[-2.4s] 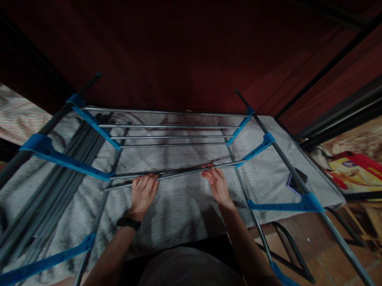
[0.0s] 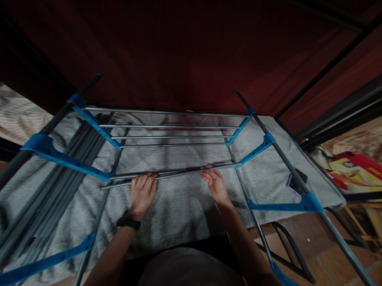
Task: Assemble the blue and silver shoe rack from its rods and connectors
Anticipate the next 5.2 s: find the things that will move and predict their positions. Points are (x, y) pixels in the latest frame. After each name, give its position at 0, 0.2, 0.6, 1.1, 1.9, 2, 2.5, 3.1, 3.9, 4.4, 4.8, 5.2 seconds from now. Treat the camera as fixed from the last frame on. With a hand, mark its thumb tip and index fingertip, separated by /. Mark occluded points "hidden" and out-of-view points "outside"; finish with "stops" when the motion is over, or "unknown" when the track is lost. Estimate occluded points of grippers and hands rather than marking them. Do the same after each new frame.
silver metal rod: (177, 175) (177, 175) (177, 174) (176, 176) (179, 176) (179, 177) (180, 177) (181, 177) (178, 174) (177, 168) (175, 167) (174, 166)
left hand: (156, 182)/(159, 176) (156, 182)/(159, 176) (155, 182)/(159, 176) (155, 184)/(162, 177) (157, 185)/(166, 176) (157, 185)/(166, 176) (159, 186)/(166, 178) (158, 188)/(167, 177) (157, 184)/(163, 174) (154, 178)/(158, 167) (153, 175)/(158, 166) (152, 174)/(156, 165)
right hand: (209, 169)/(208, 169) (210, 169)/(209, 169) (210, 169)/(209, 169) (211, 171)/(209, 171) (211, 173)/(213, 175) (211, 173)/(212, 176) (211, 174)/(212, 174) (211, 174)/(213, 177) (214, 170)/(214, 169) (215, 162)/(215, 163) stops

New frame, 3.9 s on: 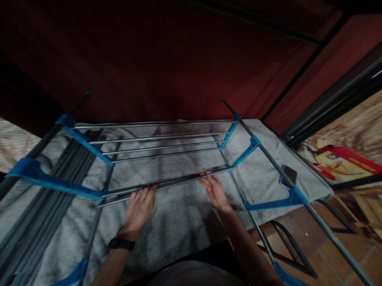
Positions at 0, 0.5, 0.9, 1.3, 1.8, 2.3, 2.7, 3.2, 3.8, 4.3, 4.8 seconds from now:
silver metal rod: (173, 184) (171, 178) (169, 178) (168, 177) (167, 174) (167, 177) stops
left hand: (153, 197)/(158, 186) (149, 191)/(153, 179) (148, 188)/(152, 178) (147, 187)/(150, 177) (145, 185)/(149, 175) (146, 187)/(150, 177) (146, 189)/(151, 179) (148, 189)/(153, 179) (147, 188)/(153, 179) (147, 189)/(155, 179) (136, 190)/(141, 181)
right hand: (208, 176)/(209, 175) (209, 168)/(209, 169) (208, 168)/(209, 167) (209, 167)/(210, 167) (210, 165)/(211, 163) (209, 168)/(209, 168) (207, 171)/(207, 170) (207, 171)/(207, 170) (206, 172)/(208, 171) (201, 174)/(203, 175) (201, 174)/(203, 175)

